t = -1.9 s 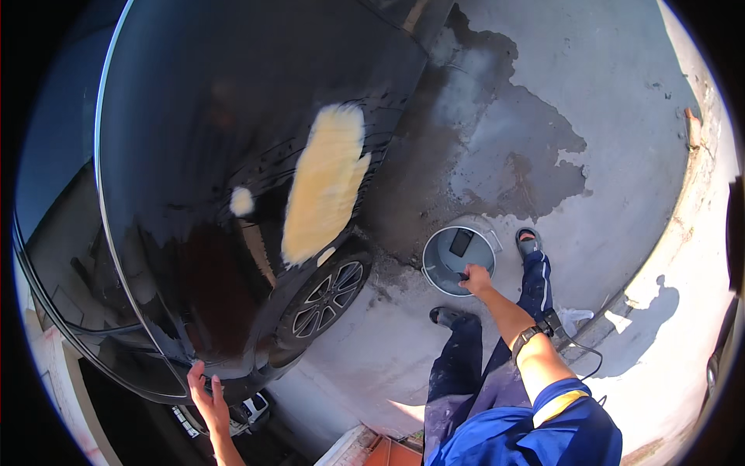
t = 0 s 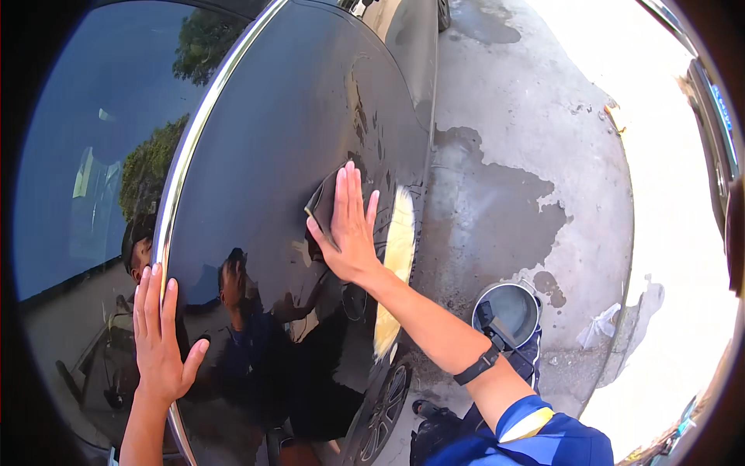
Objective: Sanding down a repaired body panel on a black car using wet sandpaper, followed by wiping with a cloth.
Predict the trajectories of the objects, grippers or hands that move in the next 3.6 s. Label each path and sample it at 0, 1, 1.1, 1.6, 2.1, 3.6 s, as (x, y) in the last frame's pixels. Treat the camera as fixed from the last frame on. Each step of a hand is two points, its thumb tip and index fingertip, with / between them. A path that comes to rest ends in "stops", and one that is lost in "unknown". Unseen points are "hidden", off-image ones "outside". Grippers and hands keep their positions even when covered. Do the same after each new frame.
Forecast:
folded dark sandpaper sheet: (326, 207) (287, 138) (309, 163) (346, 153) (367, 203) (345, 219)
left hand: (201, 338)/(168, 279) (208, 313)/(187, 254) (220, 306)/(200, 245) (193, 300)/(169, 238) (207, 313)/(181, 248) (217, 307)/(193, 247)
right hand: (309, 222)/(345, 169) (272, 166)/(302, 97) (295, 187)/(326, 117) (321, 188)/(364, 142) (347, 217)/(379, 179) (335, 239)/(347, 179)

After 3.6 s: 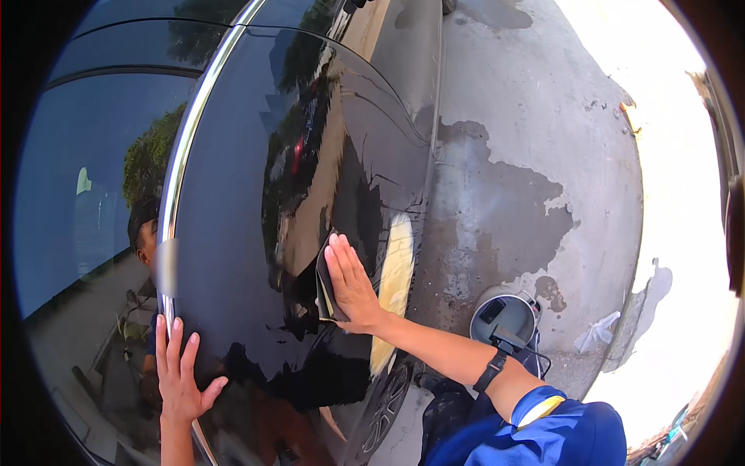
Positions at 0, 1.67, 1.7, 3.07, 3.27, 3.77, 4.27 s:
folded dark sandpaper sheet: (329, 283) (316, 296) (311, 285) (290, 305) (304, 344) (327, 290) (378, 196)
left hand: (224, 378)/(192, 333) (222, 256)/(186, 179) (223, 264)/(185, 184) (189, 222)/(183, 167) (192, 233)/(181, 173) (197, 256)/(171, 179) (206, 263)/(170, 178)
right hand: (321, 299)/(328, 247) (306, 303)/(329, 249) (299, 304)/(327, 247) (273, 327)/(299, 263) (296, 357)/(316, 301) (310, 301)/(342, 246) (355, 210)/(383, 191)

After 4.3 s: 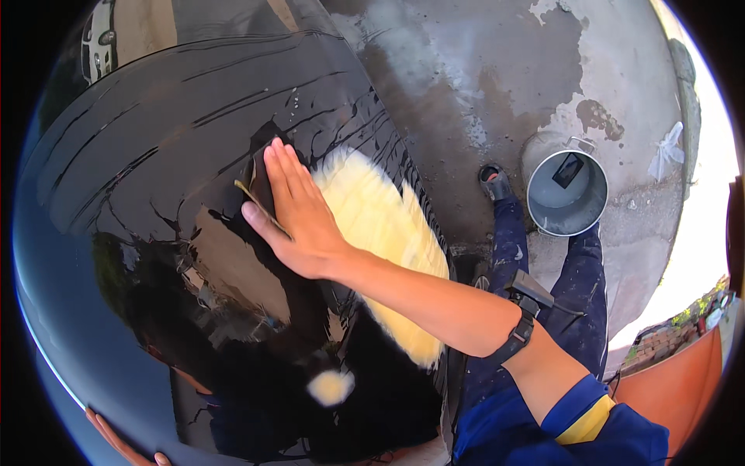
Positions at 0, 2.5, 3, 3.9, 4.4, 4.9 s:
folded dark sandpaper sheet: (263, 177) (553, 190) (313, 105) (220, 93) (207, 158) (188, 176)
left hand: (163, 461)/(96, 420) (114, 427)/(80, 410) (152, 444)/(88, 408) (158, 447)/(95, 414) (163, 457)/(91, 421) (165, 454)/(93, 420)
right hand: (244, 233)/(269, 160) (547, 185)/(549, 185) (305, 110)/(318, 82) (212, 131)/(225, 69) (199, 182)/(192, 100) (181, 197)/(162, 116)

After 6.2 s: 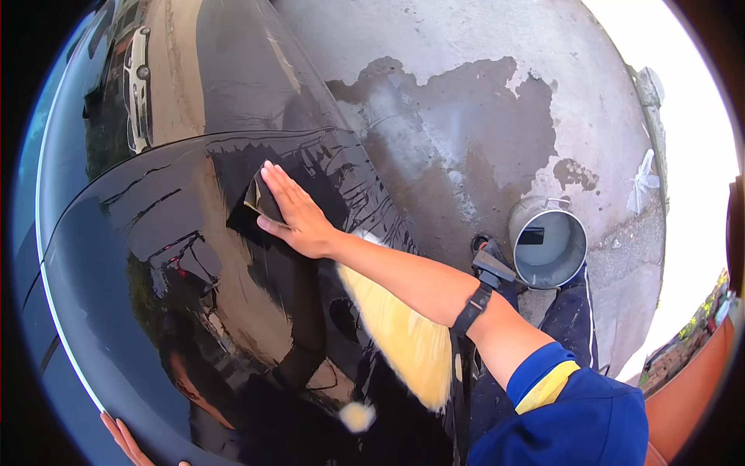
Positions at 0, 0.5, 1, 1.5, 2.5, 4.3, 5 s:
folded dark sandpaper sheet: (264, 200) (276, 268) (320, 188) (313, 185) (343, 230) (344, 175) (326, 158)
left hand: (187, 464)/(118, 421) outside/(118, 425) (182, 458)/(113, 415) (177, 449)/(116, 415) (161, 434)/(120, 411) unknown
right hand: (258, 248)/(262, 187) (277, 266)/(290, 212) (309, 215)/(318, 181) (312, 200)/(326, 163) (345, 248)/(347, 205) (344, 188)/(352, 159) (323, 161)/(333, 148)

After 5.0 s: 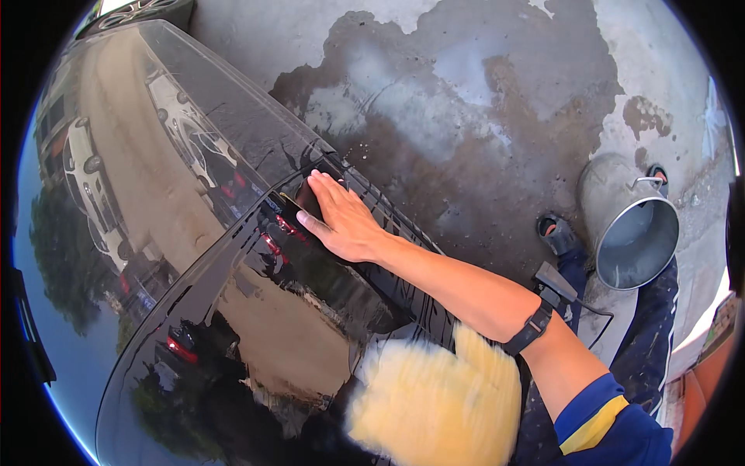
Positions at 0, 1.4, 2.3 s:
folded dark sandpaper sheet: (310, 200) (290, 232) (331, 195)
right hand: (303, 213)/(317, 174) (292, 244)/(291, 191) (313, 215)/(311, 175)

